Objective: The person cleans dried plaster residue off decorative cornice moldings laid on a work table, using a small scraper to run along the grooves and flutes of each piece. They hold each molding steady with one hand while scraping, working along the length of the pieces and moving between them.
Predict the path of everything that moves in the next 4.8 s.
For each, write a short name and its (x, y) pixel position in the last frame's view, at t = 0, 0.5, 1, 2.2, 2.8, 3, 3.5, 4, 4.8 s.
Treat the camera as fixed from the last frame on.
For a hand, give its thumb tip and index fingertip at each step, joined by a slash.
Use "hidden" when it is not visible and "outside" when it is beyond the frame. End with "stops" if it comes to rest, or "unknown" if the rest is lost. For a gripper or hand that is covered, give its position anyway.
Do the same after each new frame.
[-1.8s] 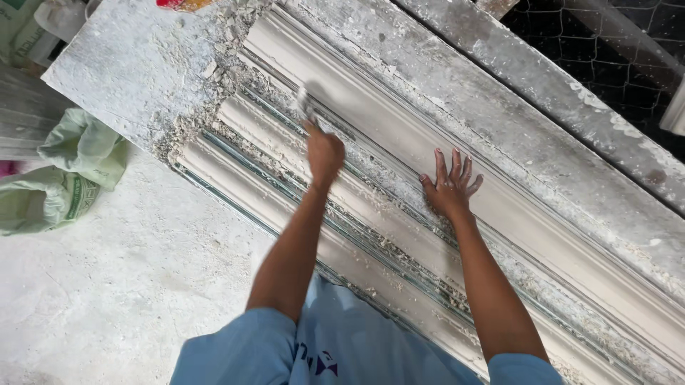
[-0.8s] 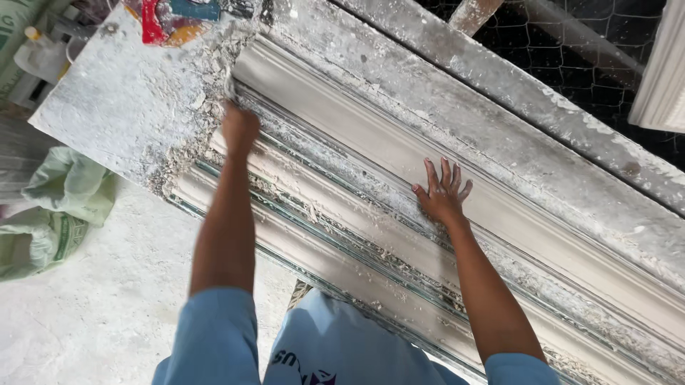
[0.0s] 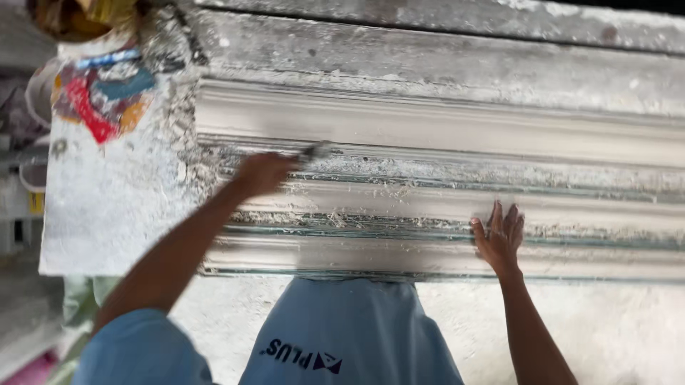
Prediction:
small metal scraper with purple handle: (307, 155) (321, 157) (409, 166) (631, 173) (639, 171) outside (665, 179) (678, 185) outside
left hand: (289, 175)/(303, 166) (306, 179)/(314, 172) (392, 182)/(396, 179) (621, 188)/(615, 185) (619, 190)/(617, 185) (678, 201)/(677, 195) (648, 196)/(646, 193) (672, 202)/(673, 193) outside
right hand: (473, 219)/(497, 199) (466, 219)/(499, 197) (464, 222)/(495, 204) (602, 241)/(617, 227) (649, 247)/(645, 250) outside outside outside outside

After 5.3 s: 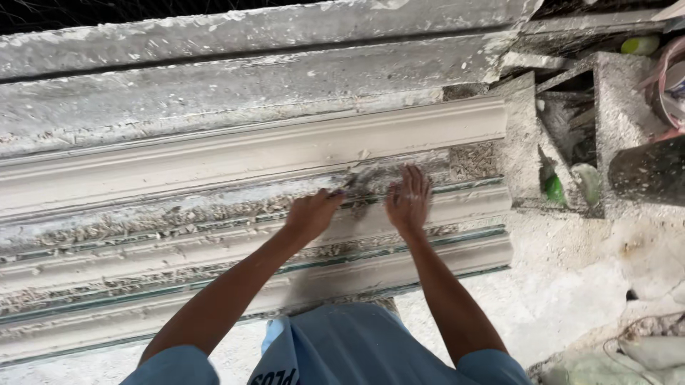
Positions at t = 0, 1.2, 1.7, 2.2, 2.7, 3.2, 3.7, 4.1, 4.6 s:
small metal scraper with purple handle: (349, 183) (376, 187) (208, 313) outside outside outside outside outside outside
left hand: (335, 207)/(344, 198) (374, 201)/(378, 187) (230, 327)/(213, 325) outside outside outside outside outside outside
right hand: (393, 183)/(402, 167) (486, 156)/(489, 142) (264, 240)/(266, 236) (82, 361)/(83, 351) outside outside outside outside outside

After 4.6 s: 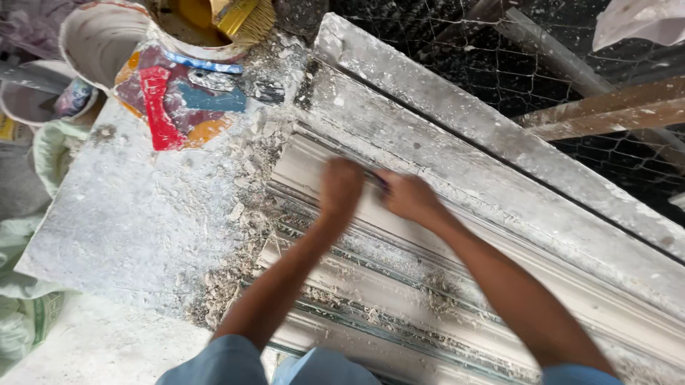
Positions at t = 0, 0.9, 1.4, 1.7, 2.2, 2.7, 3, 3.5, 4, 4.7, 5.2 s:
small metal scraper with purple handle: (374, 178) (401, 173) (406, 175) (329, 138) (370, 167) (414, 184) (422, 199) (485, 236) (475, 232) (441, 194) (484, 219)
left hand: (349, 173)/(345, 167) (310, 159)/(291, 139) (308, 158)/(290, 136) (308, 155)/(290, 133) (362, 184)/(360, 167) (399, 184)/(401, 181) (403, 194)/(411, 196) (462, 229)/(462, 228) (465, 231)/(481, 237) (433, 198)/(429, 189) (475, 221)/(480, 211)
right hand: (378, 194)/(373, 173) (407, 188)/(405, 183) (414, 186)/(412, 186) (337, 154)/(336, 153) (418, 232)/(393, 212) (494, 290)/(516, 280) (495, 298)/(513, 282) (490, 300)/(510, 285) (486, 301)/(505, 287) (472, 294)/(494, 279) (559, 329)/(574, 319)

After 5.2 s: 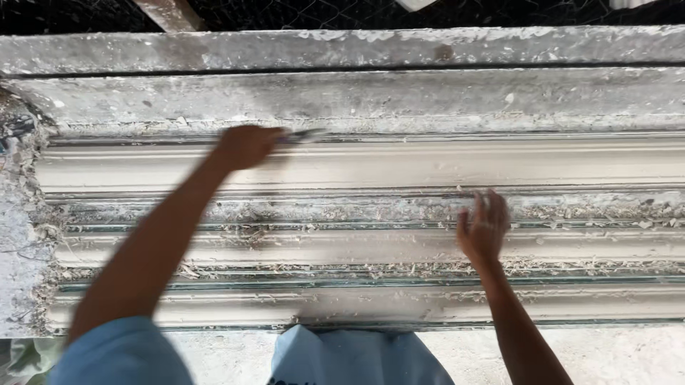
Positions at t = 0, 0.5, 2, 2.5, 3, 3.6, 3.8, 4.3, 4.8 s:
small metal scraper with purple handle: (296, 137) (423, 134) (477, 131) (388, 132) (559, 133) (612, 141) (588, 138) (569, 141) (518, 129)
left hand: (280, 143)/(291, 132) (403, 145)/(399, 132) (456, 134)/(451, 132) (386, 137)/(378, 128) (551, 140)/(548, 128) (597, 136)/(587, 140) (579, 137)/(563, 138) (550, 140)/(569, 136) (521, 135)/(508, 121)
right hand: (459, 209)/(472, 190) (472, 214)/(479, 192) (450, 215)/(463, 194) (598, 202)/(616, 183) (598, 205)/(612, 184) (599, 213)/(613, 190) (598, 212)/(612, 189) (582, 210)/(600, 188) (683, 208)/outside

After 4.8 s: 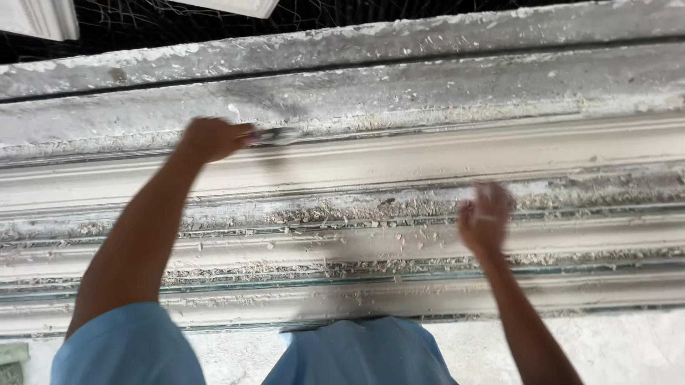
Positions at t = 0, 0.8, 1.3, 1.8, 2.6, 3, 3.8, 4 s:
small metal scraper with purple handle: (268, 136) (287, 136) (458, 119) (366, 143) (385, 122) (507, 115) (484, 123) (434, 137)
left hand: (261, 142)/(264, 128) (276, 144)/(275, 137) (441, 125)/(436, 124) (350, 149)/(367, 136) (384, 126)/(377, 116) (499, 125)/(494, 112) (466, 129)/(471, 123) (413, 144)/(433, 131)
right hand: (460, 202)/(474, 180) (478, 202)/(491, 180) (483, 202)/(492, 178) (467, 203)/(484, 179) (607, 187)/(623, 165) (604, 188)/(615, 164) (598, 197)/(610, 173) (592, 196)/(602, 169)

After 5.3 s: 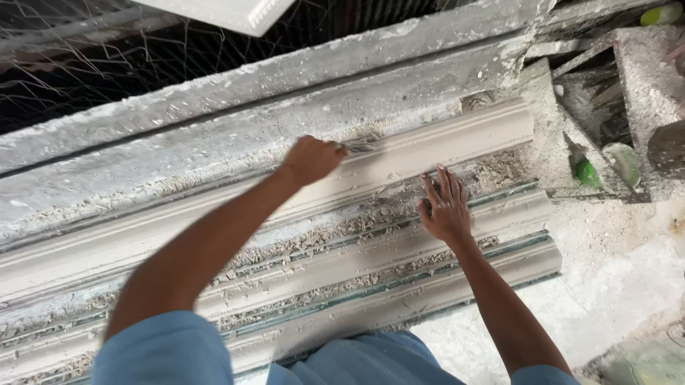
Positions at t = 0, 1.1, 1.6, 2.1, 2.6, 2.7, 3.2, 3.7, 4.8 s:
small metal scraper with purple handle: (353, 149) (271, 162) (370, 136) (395, 131) (396, 132) (377, 137) (423, 140) (447, 134) (472, 134)
long white plaster cornice molding: (268, 203) (268, 203) (268, 203) (268, 203) (268, 203) (308, 187) (326, 205) (335, 201) (316, 200)
left hand: (336, 155)/(335, 148) (260, 172)/(257, 164) (358, 145)/(365, 138) (378, 131)/(380, 133) (378, 133)/(383, 129) (354, 139)/(363, 135) (408, 142)/(410, 139) (436, 133)/(434, 132) (458, 141)/(468, 132)
right hand: (420, 199)/(424, 174) (424, 199)/(425, 174) (421, 197)/(423, 174) (449, 194)/(443, 177) (504, 153)/(516, 133) (507, 148)/(516, 136) (506, 170)/(518, 158) (504, 170)/(517, 159) (504, 163)/(518, 150)

